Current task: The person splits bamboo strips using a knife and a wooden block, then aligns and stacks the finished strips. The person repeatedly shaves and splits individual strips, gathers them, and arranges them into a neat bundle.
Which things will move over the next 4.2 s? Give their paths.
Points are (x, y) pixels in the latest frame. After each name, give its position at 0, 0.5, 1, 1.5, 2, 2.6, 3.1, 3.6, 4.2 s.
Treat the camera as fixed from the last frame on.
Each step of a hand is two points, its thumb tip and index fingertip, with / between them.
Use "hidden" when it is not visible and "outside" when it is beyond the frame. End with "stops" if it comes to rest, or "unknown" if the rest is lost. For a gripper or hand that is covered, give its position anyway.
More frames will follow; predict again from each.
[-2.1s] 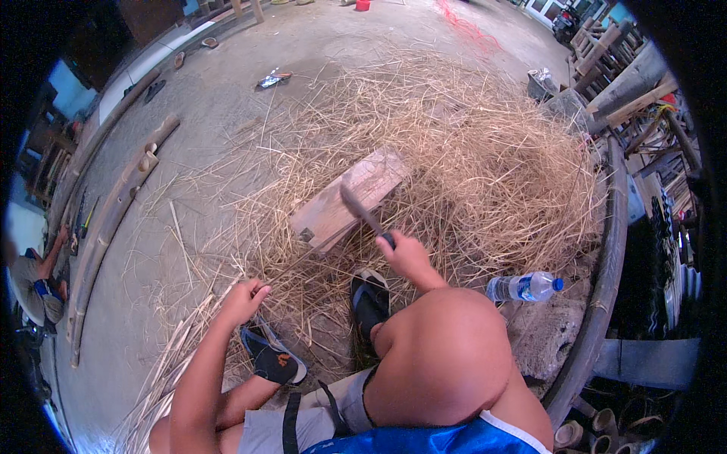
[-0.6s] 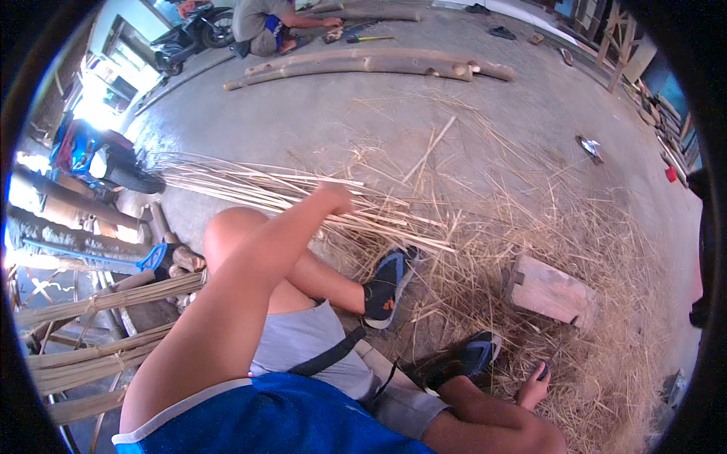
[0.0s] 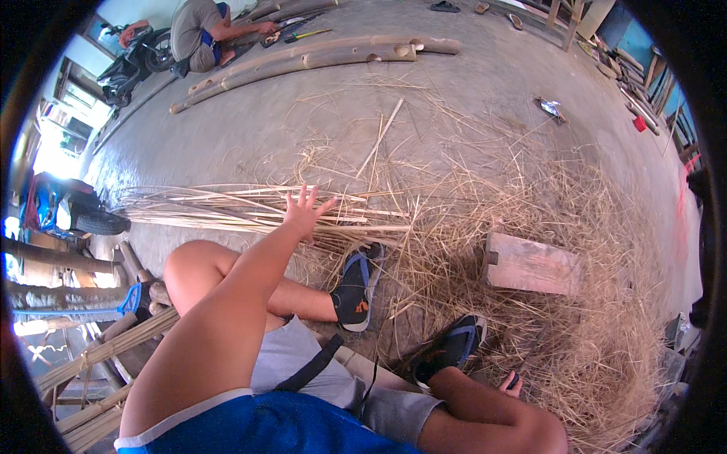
knife with dark handle: (515, 378) (515, 381) (518, 376) (525, 365) (528, 370) hidden hidden (507, 364) (507, 364)
bundle of thin bamboo strips: (256, 210) (256, 210) (235, 213) (255, 214) (267, 207) (266, 213) (264, 213) (256, 201) (323, 67)
left hand: (310, 250)/(334, 198) (310, 250)/(328, 205) (317, 239)/(329, 209) (302, 239)/(313, 211) (310, 226)/(315, 204) (314, 234)/(321, 208) (312, 236)/(319, 214) (310, 217)/(318, 193) (380, 79)/(388, 53)
right hand: (513, 372)/(516, 375) (510, 375)/(514, 378) (478, 343)/(485, 333) (501, 416)/(518, 392) outside/(480, 423) (382, 422)/(395, 391) (380, 384)/(388, 357) (411, 388)/(419, 364) (530, 408)/(538, 400)

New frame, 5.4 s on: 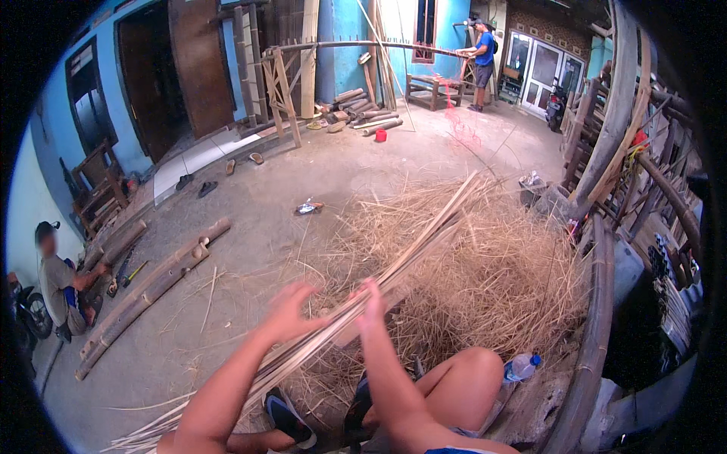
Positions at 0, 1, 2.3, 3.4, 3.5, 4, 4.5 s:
bundle of thin bamboo strips: (327, 329) (315, 320) (314, 329) (300, 319) (293, 317) (228, 258) (241, 296)
left hand: (328, 326)/(319, 291) (298, 355)/(285, 319) (300, 363)/(291, 331) (281, 353)/(273, 327) (273, 346)/(265, 321) (224, 287)/(226, 277) (240, 321)/(238, 307)
right hand: (369, 279)/(364, 282) (394, 272)/(361, 268) (378, 277)/(348, 274) (376, 270)/(340, 268) (371, 271)/(345, 273) (403, 288)/(391, 288) (405, 306)/(392, 308)

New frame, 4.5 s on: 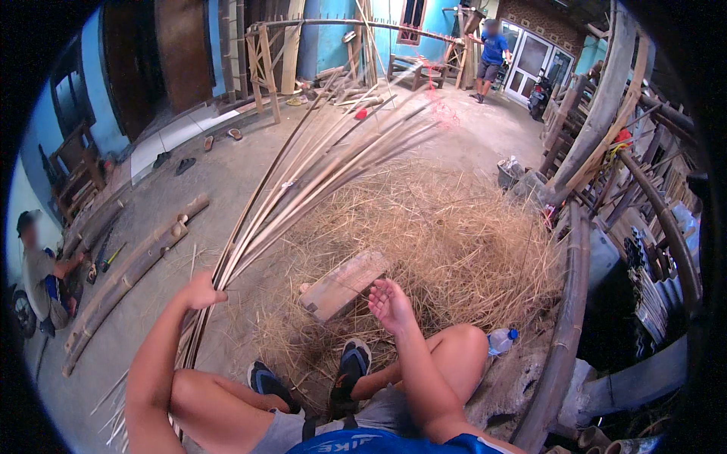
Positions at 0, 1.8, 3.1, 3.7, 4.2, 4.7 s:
bundle of thin bamboo strips: (225, 272) (235, 276) (246, 287) (198, 290) (167, 307) (205, 308)
left hand: (225, 298)/(221, 283) (232, 306)/(235, 279) (288, 276)/(289, 248) (183, 350)/(150, 310) (133, 367)/(115, 327) (192, 384)/(179, 351)
right hand: (386, 280)/(374, 281) (458, 244)/(457, 241) (233, 282)/(226, 268) (255, 203)/(252, 213) (274, 192)/(256, 195) (318, 148)/(276, 151)

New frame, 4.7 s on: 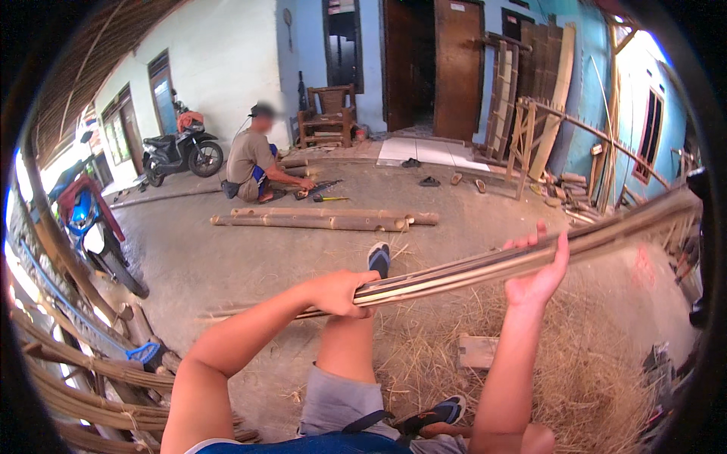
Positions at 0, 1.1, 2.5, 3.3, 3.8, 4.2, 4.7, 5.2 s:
bundle of thin bamboo strips: (437, 279) (397, 288) (440, 307) (436, 258) (435, 257) (427, 246) (422, 237) (401, 248)
left hand: (367, 314)/(379, 289) (283, 335)/(294, 309) (354, 341)/(356, 321) (385, 295)/(379, 263) (395, 301)/(385, 284) (380, 310)/(371, 290) (374, 298)/(365, 282) (372, 305)/(361, 290)
right hand: (565, 237)/(542, 223) (512, 258)/(502, 236) (589, 246)/(578, 231) (575, 181)/(566, 161) (550, 148)/(541, 135) (526, 134)/(507, 119) (531, 121)/(516, 106) (485, 118)/(469, 108)

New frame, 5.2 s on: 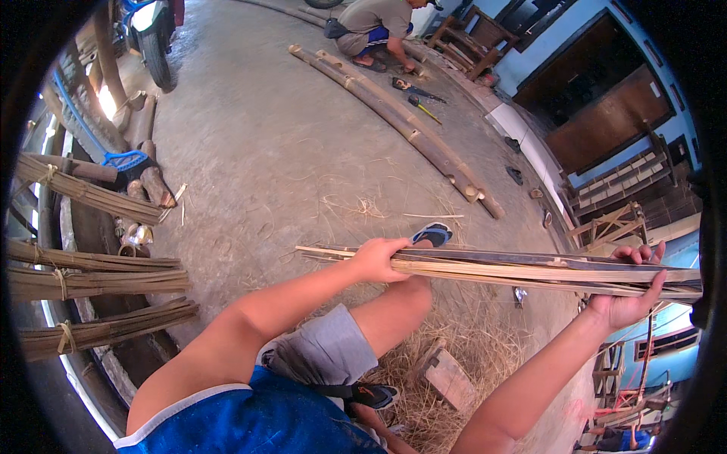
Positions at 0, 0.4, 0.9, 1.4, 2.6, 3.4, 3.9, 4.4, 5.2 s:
bundle of thin bamboo strips: (500, 269) (503, 274) (528, 283) (543, 280) (484, 347) (474, 338) (447, 328) (441, 328) (445, 342)
left hand: (411, 275)/(412, 250) (393, 282)/(400, 247) (403, 284)/(411, 260) (382, 281)/(387, 257) (327, 271)/(345, 239) (302, 248)/(311, 236) (301, 256)/(313, 242) (315, 262)/(325, 246) (322, 259)/(335, 244)
right hand: (662, 273)/(658, 241) (646, 325)/(645, 249) (665, 276)/(668, 265) (638, 267)/(638, 254) (555, 374)/(555, 376) (521, 364)/(514, 348) (512, 374)/(517, 349) (516, 394)/(533, 360) (520, 420)/(527, 385)

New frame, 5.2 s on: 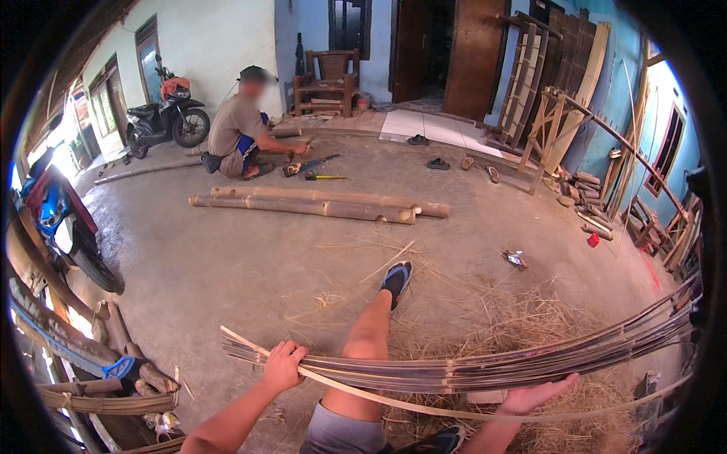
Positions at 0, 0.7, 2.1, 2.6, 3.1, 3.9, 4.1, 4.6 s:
bundle of thin bamboo strips: (449, 375) (456, 372) (442, 380) (442, 386) (447, 393) (487, 381) (493, 379) (548, 386)
left hand: (306, 371)/(306, 354) (307, 375)/(311, 363) (290, 386)/(292, 369) (289, 372)/(291, 348) (298, 386)/(298, 370) (281, 398)/(281, 390) (279, 409)/(279, 398) (299, 413)/(300, 406)
right hand: (579, 380)/(565, 343) (583, 370)/(568, 346) (560, 355)/(560, 336) (558, 373)/(566, 353) (564, 382)/(574, 359) (548, 360)/(546, 344) (549, 359)/(545, 342) (581, 390)/(567, 356)

